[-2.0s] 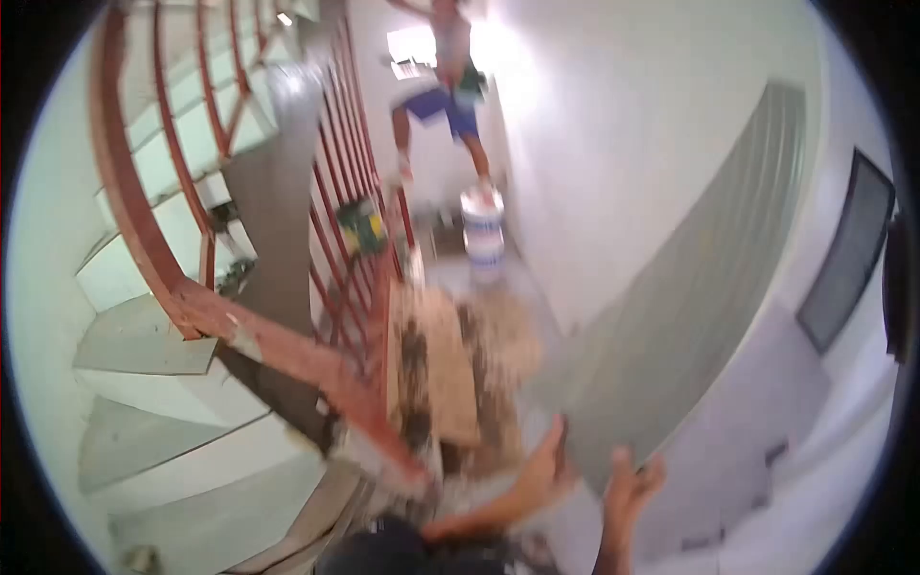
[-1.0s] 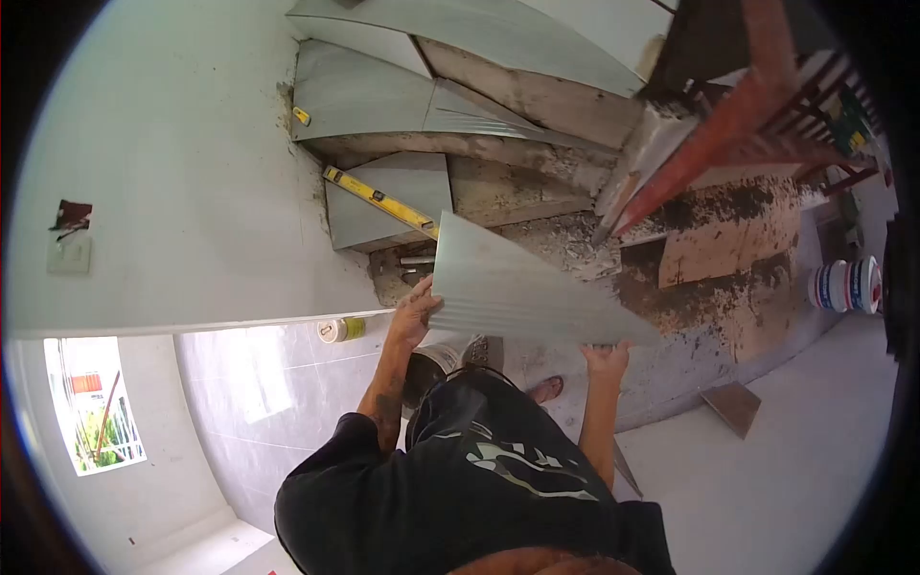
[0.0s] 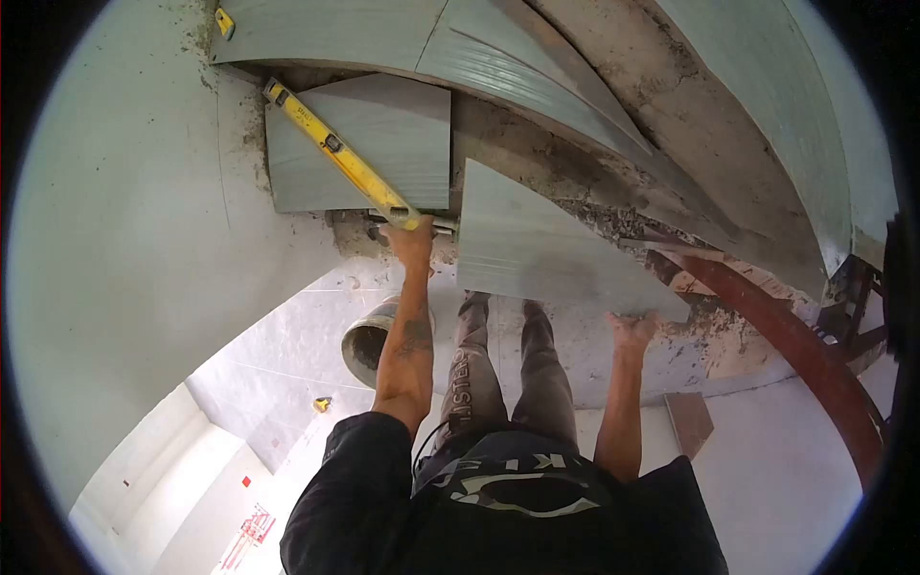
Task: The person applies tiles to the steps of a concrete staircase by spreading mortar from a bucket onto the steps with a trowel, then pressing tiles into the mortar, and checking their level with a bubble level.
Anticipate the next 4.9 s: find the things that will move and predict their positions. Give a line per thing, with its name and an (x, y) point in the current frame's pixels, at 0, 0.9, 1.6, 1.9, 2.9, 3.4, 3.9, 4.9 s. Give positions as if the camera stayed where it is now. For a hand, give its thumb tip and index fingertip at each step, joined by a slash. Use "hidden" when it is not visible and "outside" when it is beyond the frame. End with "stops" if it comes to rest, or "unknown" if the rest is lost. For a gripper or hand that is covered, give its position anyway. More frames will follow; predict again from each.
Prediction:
tapered grey tile: (546, 252) (537, 207) (520, 179) (521, 176) (515, 171) (528, 175) (520, 169) (535, 184)
left hand: (429, 216)/(396, 224) (447, 241)/(450, 226) (449, 219)/(451, 205) (452, 217)/(454, 203) (448, 213)/(450, 200) (449, 211)/(453, 201) (444, 212)/(447, 199) (443, 212)/(444, 199)
right hand: (660, 310)/(643, 295) (648, 252)/(629, 232) (644, 224)/(627, 214) (646, 223)/(628, 211) unknown

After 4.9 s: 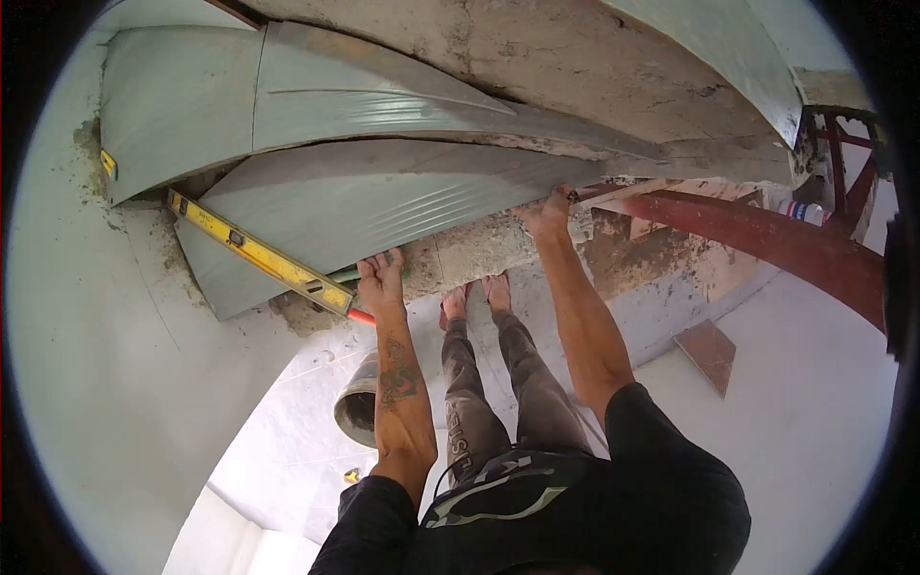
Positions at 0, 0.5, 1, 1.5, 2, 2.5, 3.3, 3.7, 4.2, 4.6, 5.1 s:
tapered grey tile: (438, 194) (441, 190) (451, 188) (440, 186) (437, 187) (437, 188) (435, 187) (436, 186) (448, 196) (523, 253) (365, 480)
left hand: (361, 260)/(357, 247) (371, 255)/(369, 249) (375, 254)/(372, 245) (369, 252)/(366, 251) (374, 249)/(370, 243) (373, 254)/(370, 248) (382, 250)/(376, 252) (363, 254)/(362, 252) (387, 259)/(377, 257) (454, 313)/(440, 311) (380, 442)/(384, 436)

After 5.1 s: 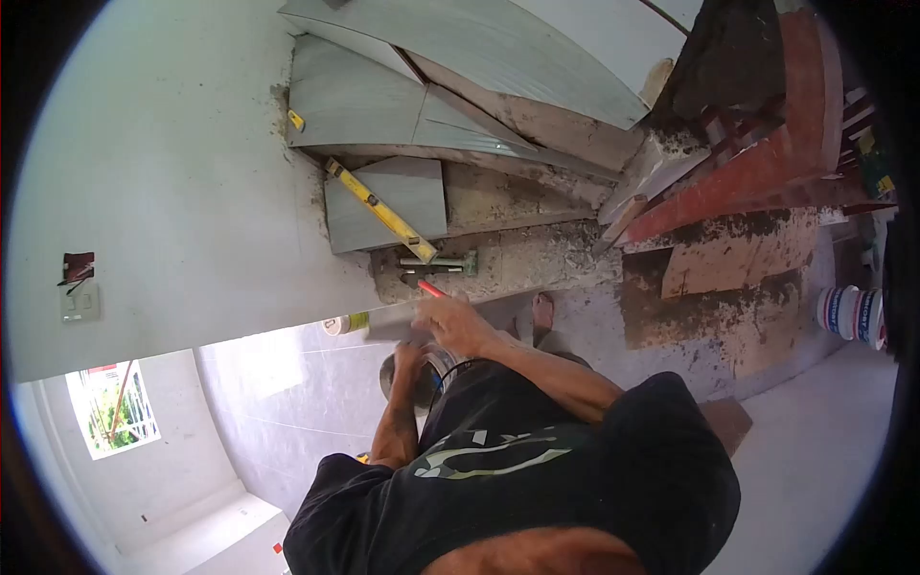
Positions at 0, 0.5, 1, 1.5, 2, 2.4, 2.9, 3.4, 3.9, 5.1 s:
tapered grey tile: (410, 319) (399, 290) (307, 314) (260, 250) (286, 207) (291, 202) (272, 195) (371, 127) (488, 74) (502, 73)
left hand: (423, 337)/(427, 337) (437, 365)/(437, 365) (339, 334)/(332, 328) (244, 243)/(248, 255) (273, 197)/(270, 209) (274, 193)/(271, 206) (238, 178)/(246, 182) (303, 80)/(320, 77) (442, 60)/(444, 48) (392, 215)/(372, 230)
right hand: (419, 326)/(424, 317) (387, 290)/(397, 287) (280, 295)/(293, 291) (418, 257)/(425, 237) (526, 481)/(538, 477) (536, 402)/(543, 399) (409, 283)/(428, 274) (388, 199)/(410, 171) (496, 122)/(518, 106) (447, 248)/(458, 245)

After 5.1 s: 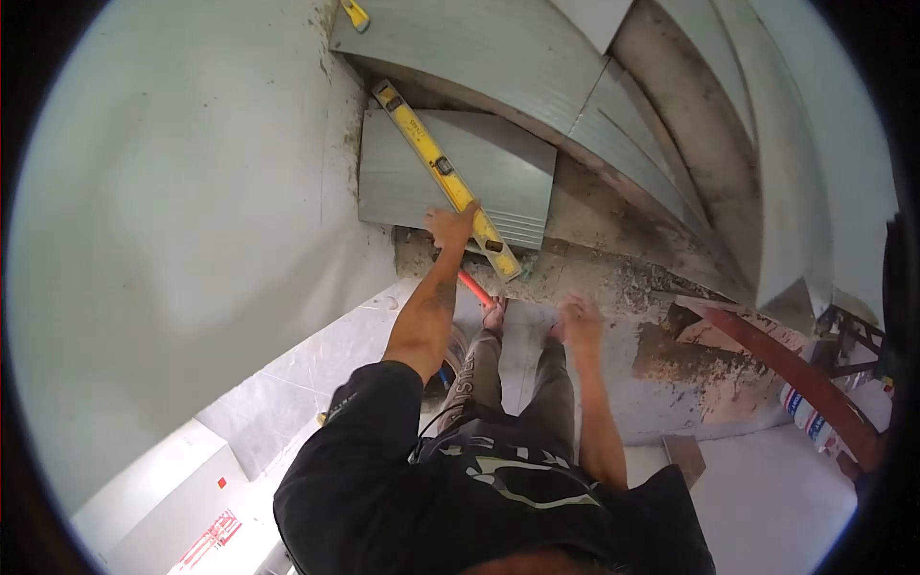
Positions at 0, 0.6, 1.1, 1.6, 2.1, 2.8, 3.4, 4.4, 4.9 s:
yellow bubble level: (448, 178) (435, 216) (475, 64) (516, 52) stops
orange-handled trowel: (464, 277) (464, 277) (464, 277) (464, 277) (464, 277) (431, 274) (350, 200) (384, 94) (405, 95)
left hand: (477, 205)/(435, 212) (468, 246)/(438, 238) (507, 63)/(475, 68) (483, 32)/(468, 37) (462, 285)/(460, 294) (433, 263)/(434, 269) (345, 212)/(345, 197) (374, 102)/(372, 103) (396, 97)/(392, 98)
right hand: (565, 301)/(572, 293) (509, 337)/(517, 318) (587, 392)/(582, 381) (569, 469)/(561, 462) (577, 414)/(570, 413) (535, 315)/(531, 318) (476, 189)/(501, 152) stops

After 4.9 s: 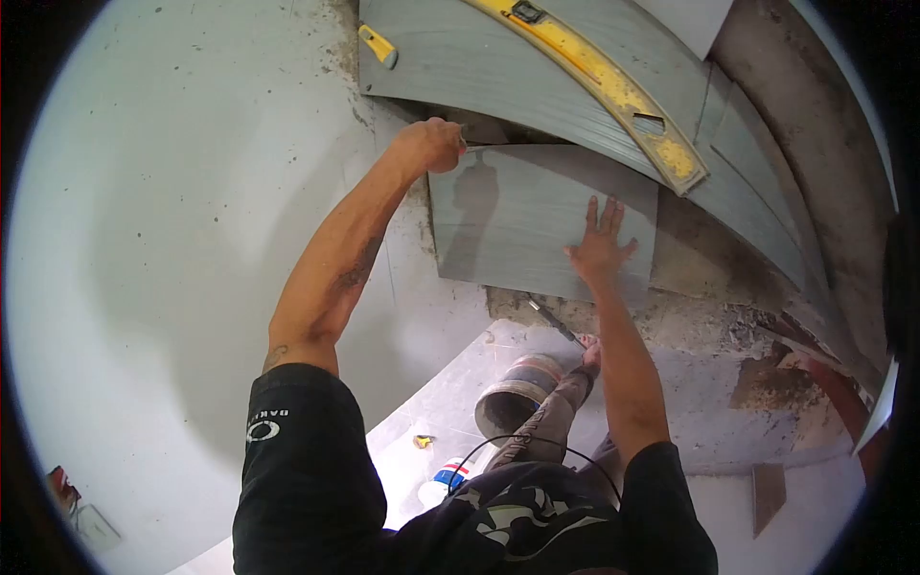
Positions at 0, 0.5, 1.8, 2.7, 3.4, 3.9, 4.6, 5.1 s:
orange-handled trowel: (463, 139) (404, 135) (420, 146) (432, 142) (449, 141) (459, 134) (472, 139) (488, 142)
left hand: (451, 148)/(448, 148) (384, 154)/(385, 154) (394, 168)/(401, 168) (414, 164)/(408, 167) (436, 159)/(433, 159) (445, 159)/(440, 162) (447, 160)/(453, 158) (476, 152)/(475, 151)

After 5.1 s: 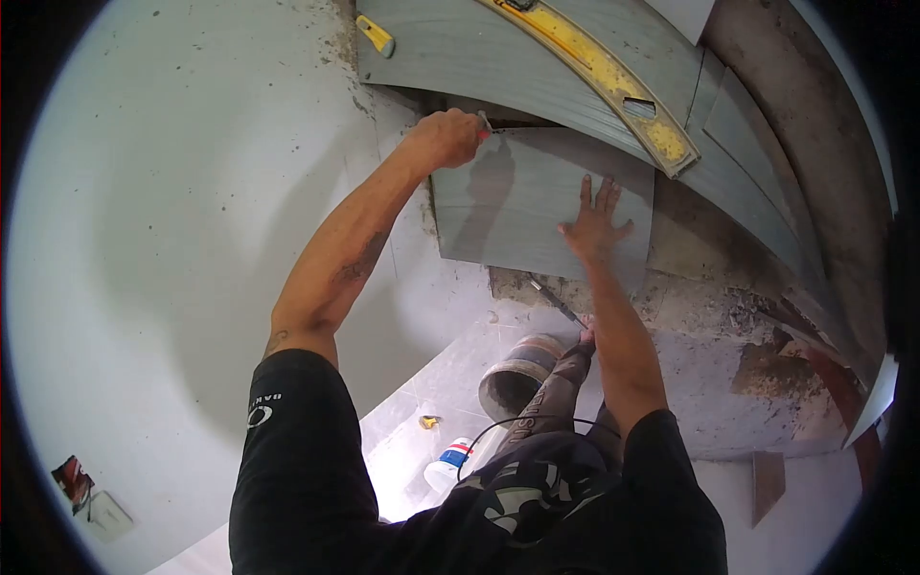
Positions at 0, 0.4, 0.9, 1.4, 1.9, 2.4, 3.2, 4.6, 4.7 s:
orange-handled trowel: (484, 126) (431, 131) (446, 127) (462, 121) (413, 136) (457, 140) (483, 193) (461, 220) (465, 215)
left hand: (474, 136)/(472, 135) (417, 148)/(426, 145) (435, 145)/(435, 143) (444, 138)/(449, 137) (404, 151)/(406, 147) (452, 167)/(451, 159) (471, 218)/(465, 203) (479, 232)/(476, 236) (491, 215)/(484, 216)

